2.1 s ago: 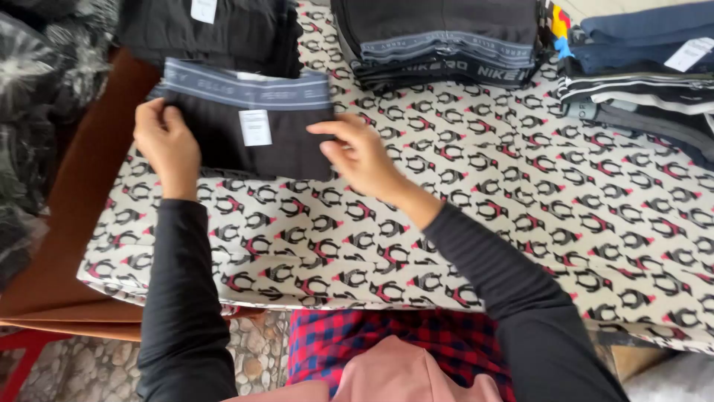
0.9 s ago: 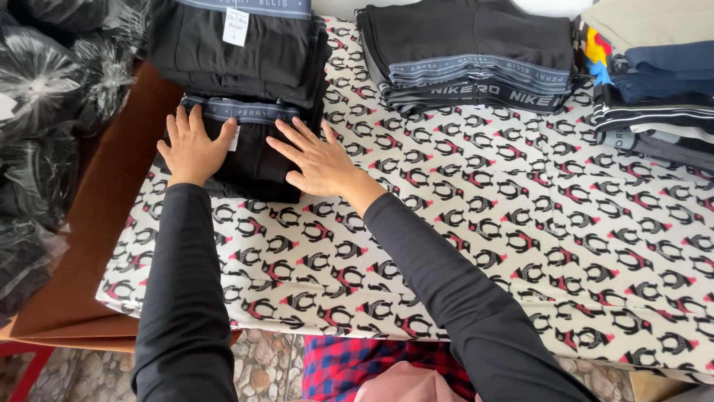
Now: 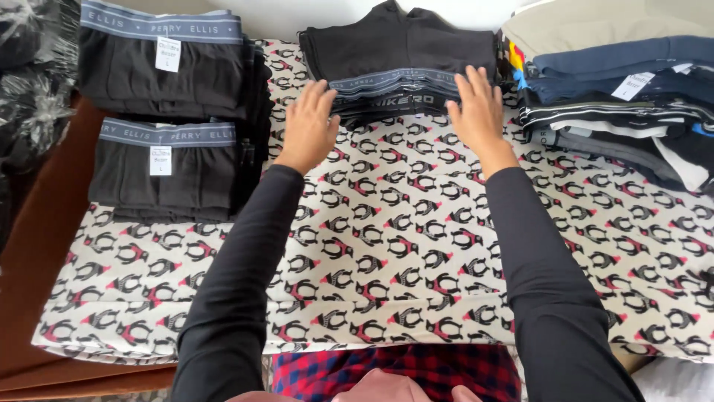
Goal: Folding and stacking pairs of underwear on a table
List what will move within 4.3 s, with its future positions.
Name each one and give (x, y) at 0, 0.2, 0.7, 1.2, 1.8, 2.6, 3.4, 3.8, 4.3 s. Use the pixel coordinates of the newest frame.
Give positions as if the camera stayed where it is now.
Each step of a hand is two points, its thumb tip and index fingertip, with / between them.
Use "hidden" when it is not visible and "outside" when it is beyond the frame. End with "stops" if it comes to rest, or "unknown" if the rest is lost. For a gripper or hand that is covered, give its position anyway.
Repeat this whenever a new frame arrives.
black boxer briefs with blue-grey waistband: (402, 48) (402, 48) (408, 52) (410, 56) (397, 117) (390, 213) (395, 206) stops
left hand: (334, 119)/(330, 91) (347, 114)/(345, 92) (338, 112)/(341, 94) (330, 102)/(336, 97) (309, 163)/(310, 171) (309, 263)/(304, 272) (373, 186)/(361, 166) stops
right hand: (451, 102)/(457, 75) (469, 107)/(472, 82) (471, 111)/(474, 89) (478, 112)/(476, 98) (479, 168)/(475, 168) (484, 271)/(486, 272) (477, 158)/(488, 152) (462, 147)/(467, 140) (403, 135)/(407, 139)

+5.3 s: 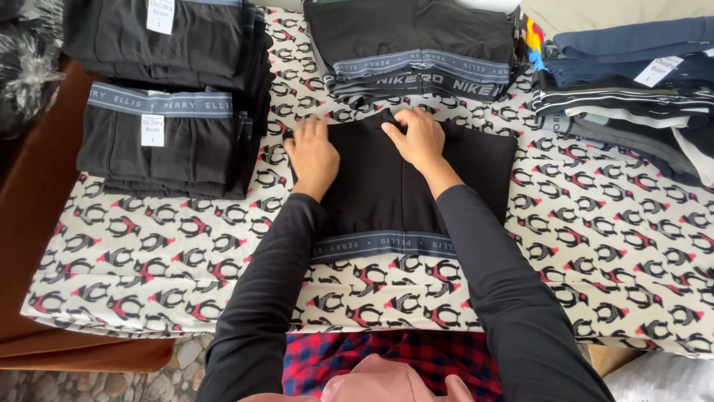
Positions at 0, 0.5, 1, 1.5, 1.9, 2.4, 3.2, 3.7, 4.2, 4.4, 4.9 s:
black boxer briefs with blue-grey waistband: (402, 184) (401, 184) (401, 183) (399, 180) (400, 179) (400, 179) (399, 178) (397, 177) (388, 177) stops
left hand: (321, 142)/(327, 121) (308, 126)/(302, 118) (315, 126)/(309, 124) (404, 221)/(402, 181) (400, 243)/(411, 197) (404, 250)/(426, 231) (427, 255)/(442, 236) (425, 255)/(440, 239) (424, 256)/(433, 244) (428, 256)/(427, 246) (427, 240)/(434, 237)
right hand: (386, 128)/(397, 122) (389, 120)/(402, 121) (391, 121)/(404, 121) (398, 145)/(398, 133) (438, 180)/(438, 146) (431, 228)/(422, 163) (496, 159)/(498, 138) (494, 135)/(503, 132) (433, 153)/(441, 133) (423, 162)/(423, 148) (418, 165)/(421, 141)

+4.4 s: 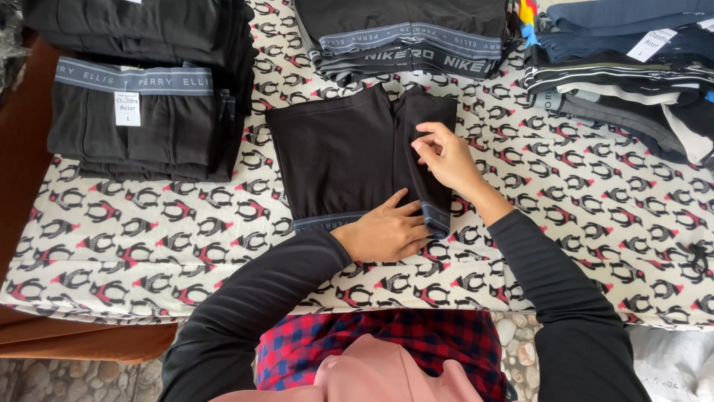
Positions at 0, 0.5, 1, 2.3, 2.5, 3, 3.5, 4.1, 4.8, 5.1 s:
black boxer briefs with blue-grey waistband: (380, 162) (379, 164) (379, 162) (378, 161) (378, 162) (383, 161) (392, 160) stops
left hand: (424, 243)/(423, 233) (423, 227)/(430, 223) (422, 239)/(429, 227) (321, 153)/(330, 126) (298, 142)/(292, 115) (326, 118)/(328, 106) (378, 151)/(391, 119) (387, 168)/(392, 146) (392, 173)/(390, 146) (393, 171)/(389, 143)
right hand: (418, 146)/(418, 131) (414, 149)/(416, 125) (405, 124)/(418, 101) (379, 179)/(395, 146) (378, 179)/(394, 147) (378, 179)/(394, 146) (388, 181)/(396, 146) (390, 210)/(392, 205) (364, 223)/(368, 223) (370, 223)/(375, 222)

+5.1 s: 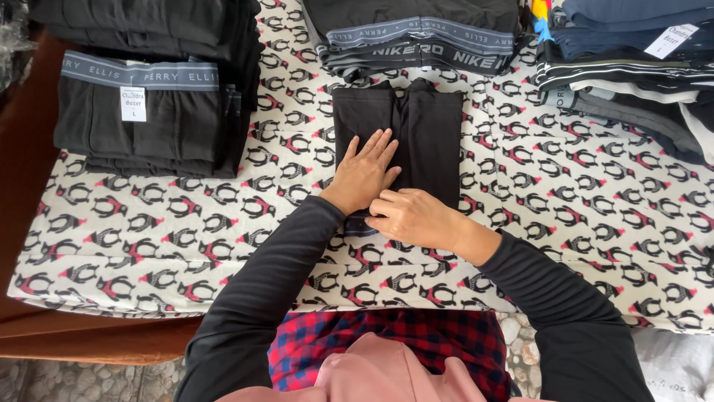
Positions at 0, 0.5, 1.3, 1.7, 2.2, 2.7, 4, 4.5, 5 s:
left hand: (397, 169)/(394, 140) (405, 176)/(391, 140) (428, 207)/(420, 169) (428, 209)/(419, 169) (426, 210)/(418, 170) (426, 208)/(417, 171) (376, 138)/(367, 113) (377, 219)/(391, 191) (331, 216)/(370, 199)
right hand: (374, 222)/(378, 220) (419, 151)/(413, 135) (434, 193)/(448, 187) (446, 233)/(448, 210) (440, 219)/(445, 210) (412, 143)/(420, 113) (376, 193)/(385, 145) (433, 205)/(436, 198) (463, 217)/(433, 172)

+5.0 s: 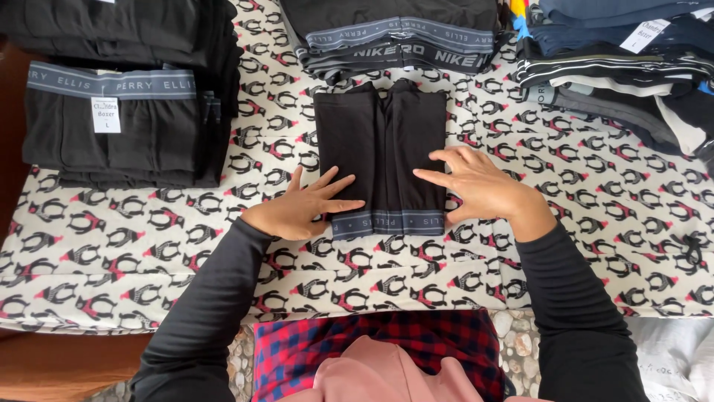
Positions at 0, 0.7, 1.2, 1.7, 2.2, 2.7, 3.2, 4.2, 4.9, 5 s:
black boxer briefs with blue-grey waistband: (383, 159) (389, 185) (392, 169) (389, 163) stops
left hand: (319, 221)/(359, 203) (335, 235)/(346, 240) (336, 143)/(343, 159) (335, 158)/(334, 154) (327, 151)/(327, 150) (321, 132)/(324, 139) (325, 143)/(324, 144) (375, 179)/(367, 146) (373, 178)/(379, 151) (374, 178)/(379, 150)
right hand: (451, 218)/(420, 173) (469, 210)/(435, 219) (452, 166)/(445, 178) (447, 147)/(449, 153) (450, 156)/(453, 162) (440, 136)/(449, 139) (437, 138)/(444, 132) (396, 184)/(390, 158) (435, 132)/(428, 126) (440, 130)/(445, 118)

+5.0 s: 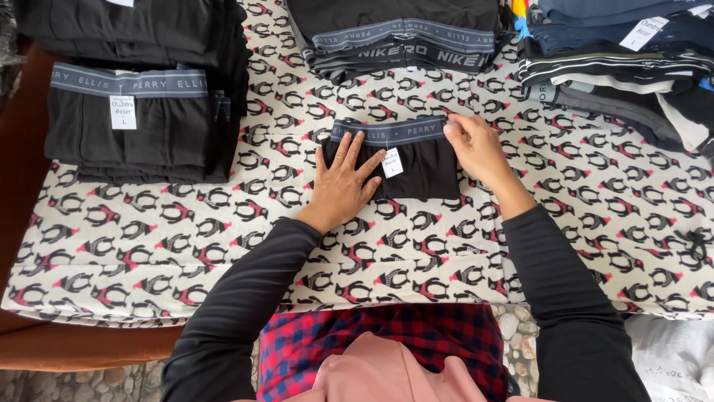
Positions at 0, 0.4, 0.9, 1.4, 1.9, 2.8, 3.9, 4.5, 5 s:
left hand: (378, 178)/(383, 150) (377, 178)/(384, 151) (379, 178)/(384, 150) (360, 147)/(347, 113) (348, 123)/(346, 122) (393, 173)/(382, 137) (390, 171)/(384, 137) (389, 172)/(381, 136) (390, 172)/(371, 134)
right hand: (444, 130)/(449, 119) (444, 129)/(445, 129) (439, 135)/(449, 116) (400, 162)/(400, 135) (399, 164)/(396, 134) (414, 149)/(416, 128) (435, 132)/(448, 123) (405, 167)/(414, 138) (407, 161)/(399, 143)

